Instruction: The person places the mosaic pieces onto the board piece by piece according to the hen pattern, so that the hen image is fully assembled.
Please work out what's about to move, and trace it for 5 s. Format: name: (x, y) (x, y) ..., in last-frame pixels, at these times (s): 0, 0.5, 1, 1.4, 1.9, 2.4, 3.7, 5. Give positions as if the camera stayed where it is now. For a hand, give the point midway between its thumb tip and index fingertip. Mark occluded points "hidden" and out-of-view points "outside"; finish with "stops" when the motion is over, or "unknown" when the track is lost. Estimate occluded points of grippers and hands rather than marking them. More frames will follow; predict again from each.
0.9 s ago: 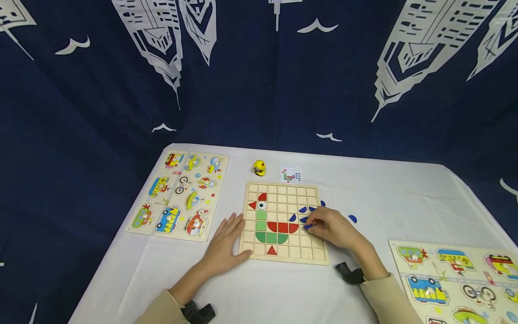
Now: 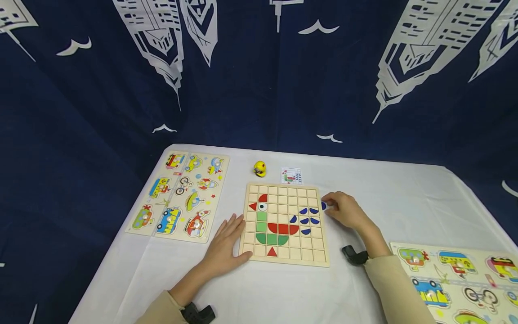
blue semicircle mosaic piece: (324, 206) (324, 207) (327, 210) (330, 213) (317, 228) stops
blue semicircle mosaic piece: (355, 219) (355, 219) (355, 219) (355, 219) (355, 219) hidden (345, 220) (307, 243)
right hand: (331, 205) (329, 209) (333, 211) (336, 215) (324, 231) (331, 227) (351, 221) (312, 243)

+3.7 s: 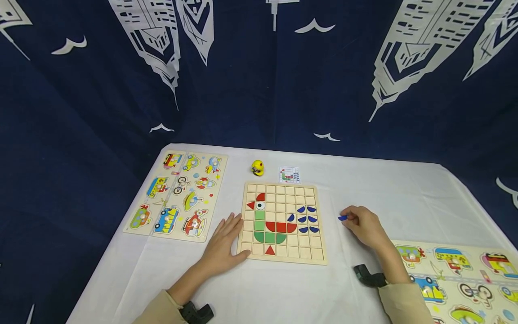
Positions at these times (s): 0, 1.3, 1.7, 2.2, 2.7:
blue semicircle mosaic piece: (342, 218) (305, 241) (305, 241) (304, 241) hidden
right hand: (349, 219) (310, 241) stops

